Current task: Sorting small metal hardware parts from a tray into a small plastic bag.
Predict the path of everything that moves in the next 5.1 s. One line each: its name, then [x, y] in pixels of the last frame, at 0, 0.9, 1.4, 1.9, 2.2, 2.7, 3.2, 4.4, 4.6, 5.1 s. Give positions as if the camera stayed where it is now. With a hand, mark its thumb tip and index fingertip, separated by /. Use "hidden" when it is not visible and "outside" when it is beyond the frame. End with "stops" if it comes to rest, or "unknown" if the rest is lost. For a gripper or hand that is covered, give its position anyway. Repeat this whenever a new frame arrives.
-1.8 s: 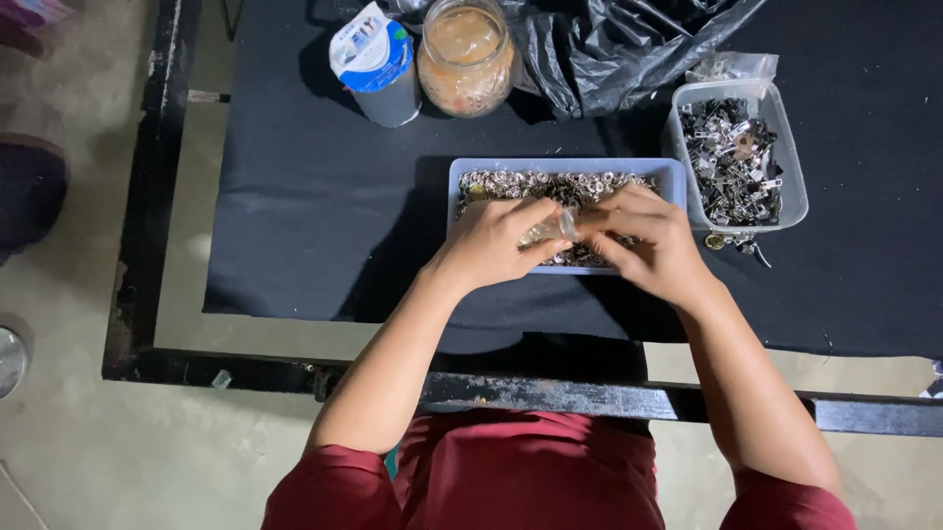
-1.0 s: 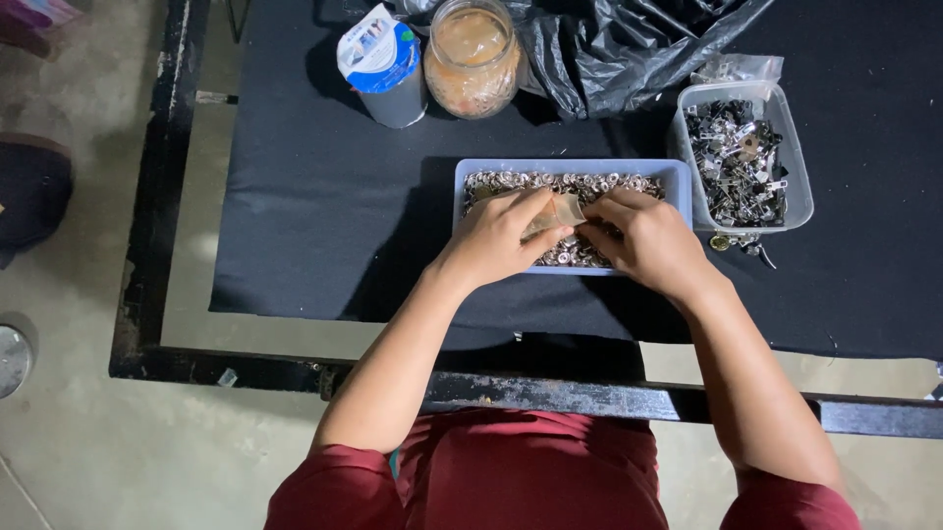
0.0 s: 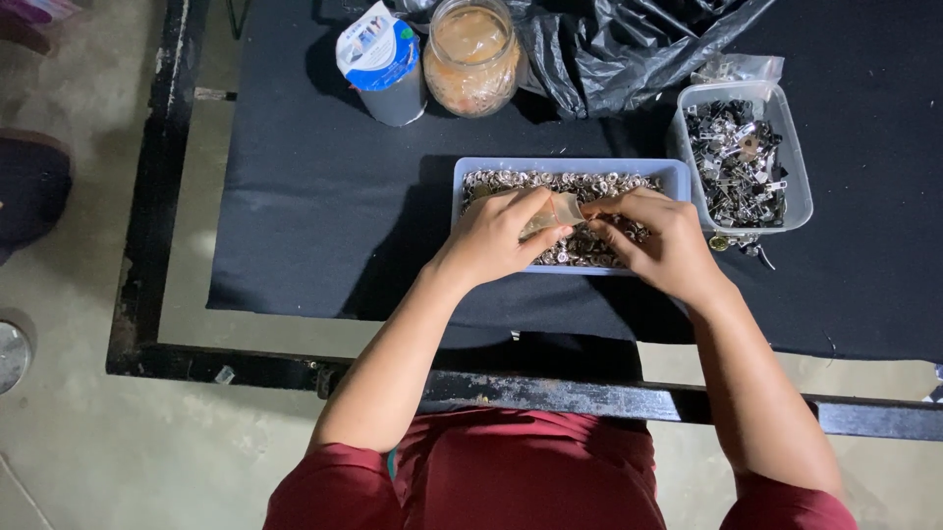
small clear plastic bag: [554, 213] [551, 222] [528, 185] [506, 178] [535, 189] [535, 197] [559, 201] [528, 181] [520, 178] [534, 189]
left hand: [565, 230]/[556, 210] [569, 240]/[563, 212] [546, 199]/[546, 179] [547, 197]/[533, 148] [565, 196]/[587, 166] [542, 224]/[554, 183] [573, 217]/[575, 209] [552, 189]/[552, 172] [543, 177]/[544, 161] [561, 194]/[561, 177]
right hand: [589, 223]/[585, 213] [580, 224]/[581, 223] [560, 243]/[562, 227] [557, 229]/[554, 212] [569, 237]/[570, 228] [573, 220]/[566, 210] [610, 193]/[613, 170] [582, 215]/[581, 195] [559, 235]/[552, 212] [569, 237]/[564, 225]

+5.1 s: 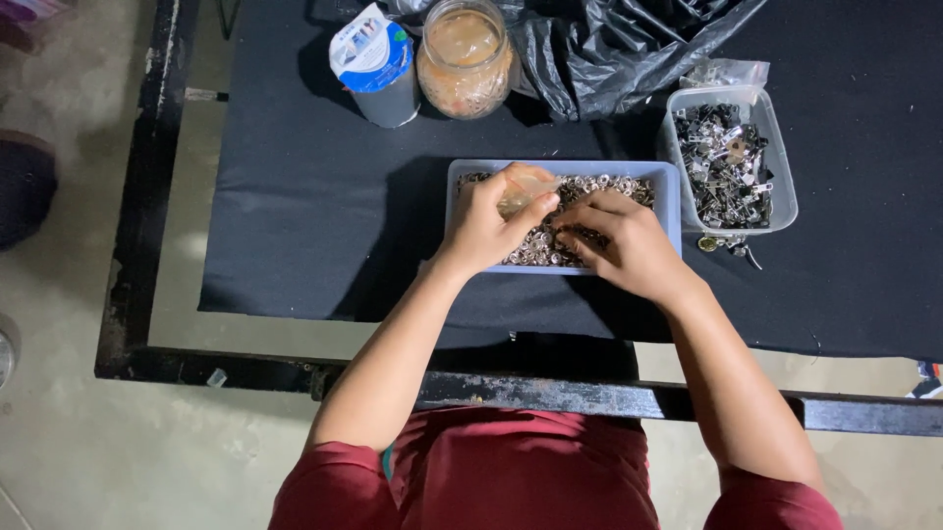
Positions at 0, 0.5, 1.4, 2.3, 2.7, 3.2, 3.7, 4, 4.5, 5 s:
small clear plastic bag: [525, 191] [515, 187] [520, 190] [545, 211] [550, 218] [547, 221] [544, 206] [544, 203] [543, 205] [544, 210]
left hand: [551, 197]/[551, 180] [547, 192]/[548, 188] [549, 202]/[542, 145] [553, 223]/[557, 210] [565, 225]/[558, 217] [568, 228]/[559, 213] [562, 219]/[565, 202] [562, 219]/[564, 199] [560, 217]/[561, 203] [564, 226]/[566, 212]
right hand: [560, 239]/[555, 227] [558, 252]/[563, 210] [581, 222]/[573, 215] [588, 214]/[590, 190] [587, 215]/[597, 201] [586, 221]/[578, 213] [598, 220]/[576, 221] [602, 255]/[581, 231] [639, 237]/[636, 214] [638, 216]/[605, 199]

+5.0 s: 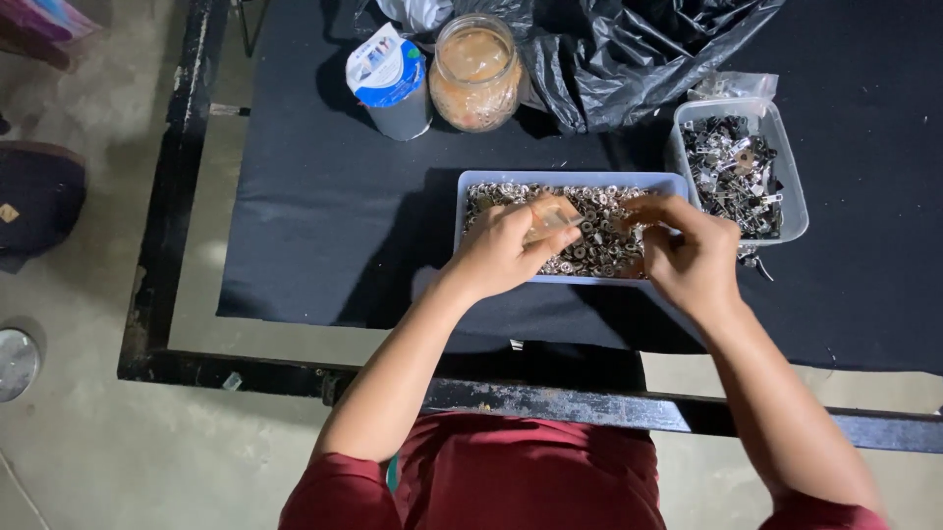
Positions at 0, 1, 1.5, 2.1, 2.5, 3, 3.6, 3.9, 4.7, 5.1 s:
small clear plastic bag: [553, 219] [545, 254] [615, 253] [626, 239] [650, 231] [646, 224] [643, 233] [642, 233] [659, 260] [660, 248]
left hand: [572, 235]/[573, 221] [561, 270]/[562, 250] [631, 274]/[638, 198] unknown
right hand: [646, 226]/[613, 209] [662, 272]/[637, 267] [599, 271]/[597, 240] [630, 241]/[614, 220] [658, 252]/[638, 226] [612, 241]/[627, 227] [606, 242]/[623, 235] [607, 244]/[623, 239] [660, 279]/[664, 257] [635, 250]/[651, 244]

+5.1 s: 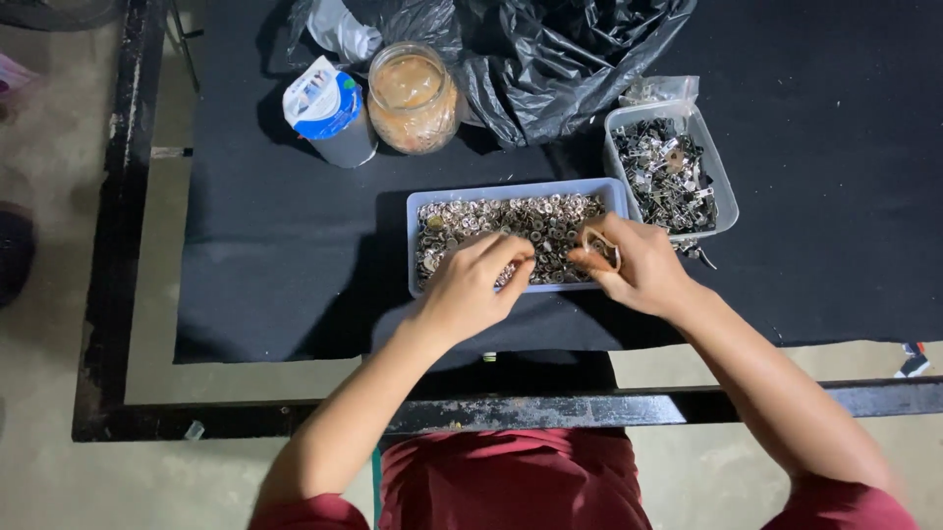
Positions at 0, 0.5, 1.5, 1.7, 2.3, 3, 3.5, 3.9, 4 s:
small clear plastic bag: [597, 247] [584, 248] [540, 237] [537, 237] [533, 245] [534, 246] [535, 247] [544, 237] [541, 246]
left hand: [527, 259]/[533, 259] [504, 241]/[509, 240] [492, 250]/[492, 242] [493, 250]/[492, 244] [479, 247]/[495, 238] [485, 239]/[499, 236] [483, 239]/[498, 234] stops
right hand: [575, 252]/[589, 245] [555, 252]/[570, 243] [528, 258]/[538, 226] [525, 257]/[547, 239] [528, 265]/[544, 251] [533, 262]/[556, 251] [524, 271]/[542, 249] [534, 260]/[547, 240] [527, 274]/[546, 247]

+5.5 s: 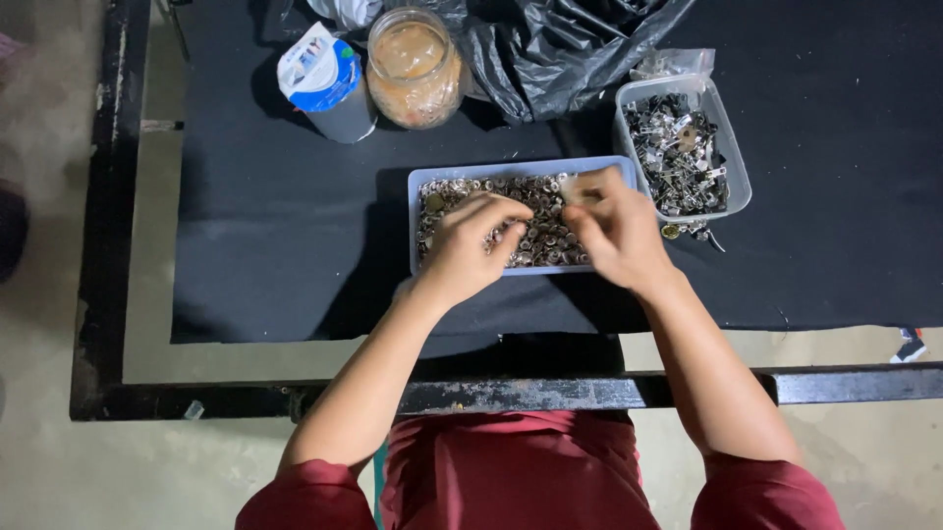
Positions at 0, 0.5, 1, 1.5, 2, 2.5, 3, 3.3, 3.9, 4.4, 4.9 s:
small clear plastic bag: [581, 190] [623, 206] [602, 209] [545, 239] [561, 210] [545, 229] [520, 242] [539, 237] [537, 214] [533, 225] [528, 225]
handful of small metal parts: hidden hidden hidden [474, 224] [463, 231] [453, 230] hidden hidden hidden hidden hidden
left hand: [519, 224]/[534, 214] [607, 257]/[593, 230] [567, 243]/[555, 234] [498, 223]/[491, 219] [488, 230]/[482, 233] [481, 220]/[471, 235] [459, 217]/[455, 237] [469, 213]/[462, 238] [496, 215]/[505, 216] [518, 233]/[529, 219] [521, 245]/[527, 208]
right hand: [567, 211]/[574, 196] [598, 198]/[604, 193] [575, 211]/[583, 207] [537, 258]/[533, 236] [548, 229]/[556, 212] [538, 244]/[541, 232] [498, 243]/[487, 246] [516, 222]/[513, 228] [537, 247]/[542, 198] [533, 242]/[536, 217] [529, 250]/[538, 211]

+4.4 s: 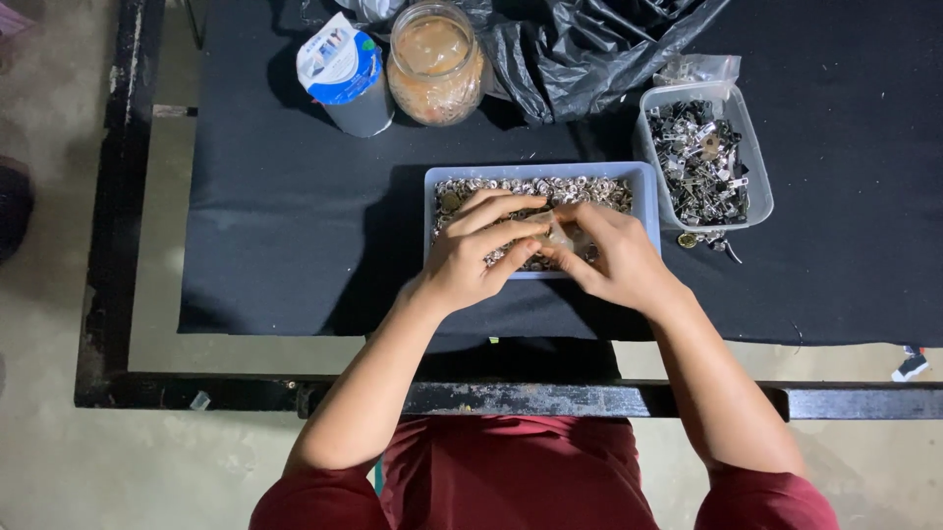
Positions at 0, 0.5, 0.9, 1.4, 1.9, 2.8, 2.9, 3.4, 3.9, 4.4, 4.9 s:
small clear plastic bag: [553, 231] [546, 230] [474, 206] [459, 184] [481, 198] [495, 200] [492, 203] [495, 200] [506, 230] [515, 242] [479, 195]
left hand: [538, 240]/[550, 226] [538, 251]/[546, 213] [482, 208]/[489, 194] [472, 197]/[476, 180] [497, 206]/[497, 194] [511, 211]/[505, 212] [512, 211]/[507, 211] [512, 213]/[504, 213] [531, 237]/[530, 222] [536, 262]/[529, 235] [506, 208]/[492, 179]
right hand: [550, 248]/[554, 223] [546, 256]/[557, 218] [555, 223]/[560, 205] [513, 258]/[502, 236] [538, 242]/[528, 231] [567, 228]/[555, 217] [569, 223]/[556, 212] [570, 215]/[561, 206] [560, 223]/[556, 217] [545, 240]/[540, 241] [582, 203]/[583, 193]

